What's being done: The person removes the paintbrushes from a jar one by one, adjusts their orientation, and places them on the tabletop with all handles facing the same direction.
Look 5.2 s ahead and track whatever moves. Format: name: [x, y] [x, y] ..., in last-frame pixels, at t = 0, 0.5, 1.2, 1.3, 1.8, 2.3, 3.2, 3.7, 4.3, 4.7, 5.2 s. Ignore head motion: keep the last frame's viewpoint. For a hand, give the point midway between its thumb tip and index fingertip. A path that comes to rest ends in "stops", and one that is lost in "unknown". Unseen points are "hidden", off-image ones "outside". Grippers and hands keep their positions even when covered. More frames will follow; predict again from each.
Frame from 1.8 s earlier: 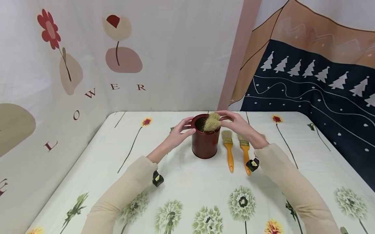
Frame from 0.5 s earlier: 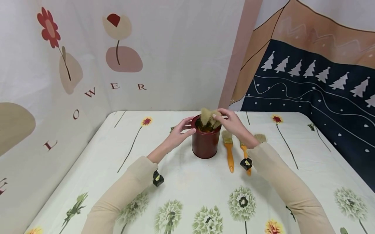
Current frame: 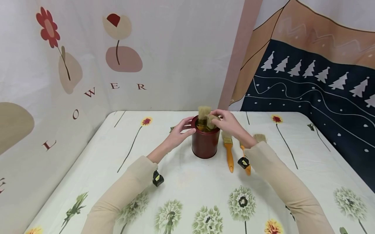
narrow orange-handled paintbrush: [210, 125] [211, 126] [210, 126] [210, 126] [208, 126] [210, 122] [230, 107] [248, 103] [260, 114] [267, 127] [276, 137]
right hand: [206, 118] [203, 120] [209, 119] [209, 119] [209, 115] [215, 107] [245, 87] [265, 82] [267, 93] [267, 103] [270, 113]

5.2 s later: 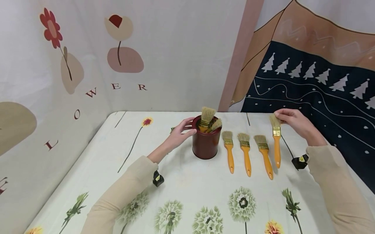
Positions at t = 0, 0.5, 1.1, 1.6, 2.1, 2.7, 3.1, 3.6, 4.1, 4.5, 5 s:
narrow orange-handled paintbrush: [277, 138] [280, 144] [280, 153] stops
right hand: [271, 114] [272, 121] [270, 130] [270, 136] unknown

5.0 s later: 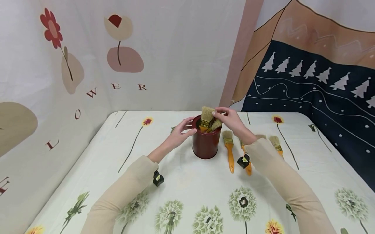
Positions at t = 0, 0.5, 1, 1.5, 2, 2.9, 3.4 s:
wide orange-handled paintbrush: [205, 123] [205, 123] [204, 122] [208, 118] [218, 109] [245, 97] [257, 108]
right hand: [209, 111] [209, 112] [209, 109] [215, 102] [230, 92] [265, 81] [270, 88]

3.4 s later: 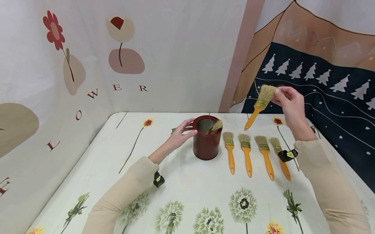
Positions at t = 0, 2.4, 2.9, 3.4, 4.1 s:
wide orange-handled paintbrush: [258, 109] hidden hidden [297, 156] [297, 156]

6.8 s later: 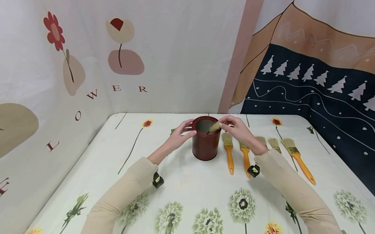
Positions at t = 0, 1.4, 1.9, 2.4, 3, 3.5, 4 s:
small orange-handled paintbrush: [213, 129] [226, 115] [240, 109] [255, 109] [268, 121] [284, 131] [300, 136]
right hand: [214, 124] [239, 102] [256, 95] [270, 96] [276, 103] [285, 108] [296, 112]

